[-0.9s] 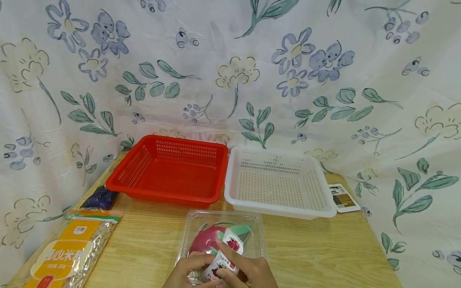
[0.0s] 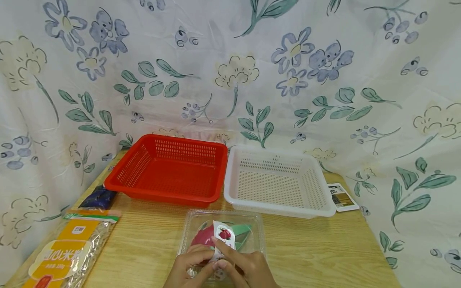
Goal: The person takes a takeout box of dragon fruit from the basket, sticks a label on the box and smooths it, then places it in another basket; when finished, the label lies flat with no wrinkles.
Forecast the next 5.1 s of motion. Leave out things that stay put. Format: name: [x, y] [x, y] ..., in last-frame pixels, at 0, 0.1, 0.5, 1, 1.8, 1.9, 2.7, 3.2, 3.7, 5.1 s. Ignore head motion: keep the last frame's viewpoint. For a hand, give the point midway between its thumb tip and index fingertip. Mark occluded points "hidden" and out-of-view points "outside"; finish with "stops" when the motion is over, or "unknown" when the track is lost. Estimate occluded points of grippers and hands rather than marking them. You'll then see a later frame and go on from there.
dragon fruit label sticker: [225, 238] [225, 237] [223, 236] [227, 231] [243, 209] [237, 213] [227, 227] [228, 227] stops
label backing strip with a spare sticker: [221, 253] [221, 253] [220, 252] [221, 251] [174, 237] [165, 235] [165, 239] [168, 245] [170, 245] [176, 241]
left hand: [216, 261] [216, 260] [218, 258] [215, 257] [168, 236] [159, 232] [157, 232] [159, 241] [159, 242] [171, 226]
right hand: [212, 252] [212, 249] [213, 247] [221, 237] [237, 218] [232, 219] [219, 233] [219, 232] [223, 226] [243, 228]

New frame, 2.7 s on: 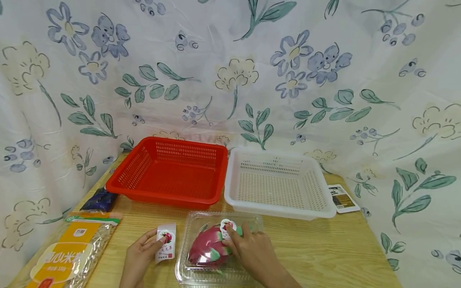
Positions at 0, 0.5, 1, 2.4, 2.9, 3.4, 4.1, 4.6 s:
label backing strip with a spare sticker: [166, 240] [169, 246] [171, 246] [177, 242] stops
left hand: [158, 234] [160, 243] [160, 244] [172, 228] [180, 229] [184, 233] [189, 240] [190, 249]
right hand: [220, 235] [220, 234] [223, 228] [243, 229] [251, 232] [254, 239] [252, 252] [251, 251]

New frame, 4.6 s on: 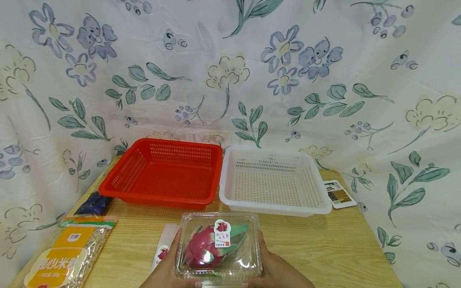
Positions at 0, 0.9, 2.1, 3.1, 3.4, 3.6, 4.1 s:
clear plastic takeout box with dragon fruit: [218, 246] [218, 250] [219, 246] [227, 238] [230, 234] [233, 232] [235, 229]
dragon fruit label sticker: [222, 234] [222, 238] [223, 232] [229, 222] [234, 218] [235, 216] [238, 212]
left hand: [185, 250] [184, 253] [183, 249] [189, 242] [194, 238] [196, 237] [198, 233]
right hand: [246, 251] [245, 255] [249, 250] [257, 241] [261, 237] [262, 236] [265, 233]

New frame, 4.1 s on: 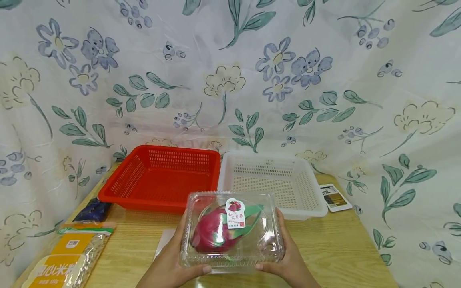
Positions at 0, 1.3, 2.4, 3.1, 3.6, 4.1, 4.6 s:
clear plastic takeout box with dragon fruit: [233, 230] [248, 213] [258, 203] [262, 198] [264, 198] stops
dragon fruit label sticker: [236, 214] [253, 198] [263, 188] [267, 185] [269, 185] [270, 185] [271, 181]
left hand: [196, 235] [206, 231] [213, 221] [216, 212] [216, 209] [218, 205] [220, 202]
right hand: [262, 234] [277, 220] [284, 211] [288, 205] [291, 206] [291, 206] [291, 202]

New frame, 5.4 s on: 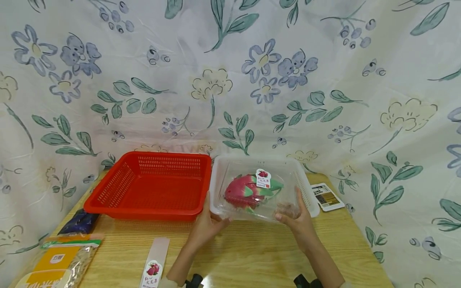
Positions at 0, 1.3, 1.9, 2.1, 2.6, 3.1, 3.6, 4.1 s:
clear plastic takeout box with dragon fruit: [258, 193] [252, 180] [251, 179] [252, 180] [251, 182] [250, 185] stops
dragon fruit label sticker: [263, 178] [255, 166] [253, 167] [253, 167] [251, 169] [249, 172] [249, 174] [251, 177]
right hand: [283, 200] [273, 181] [273, 179] [272, 179] [270, 179] [268, 179] [267, 181] [268, 186]

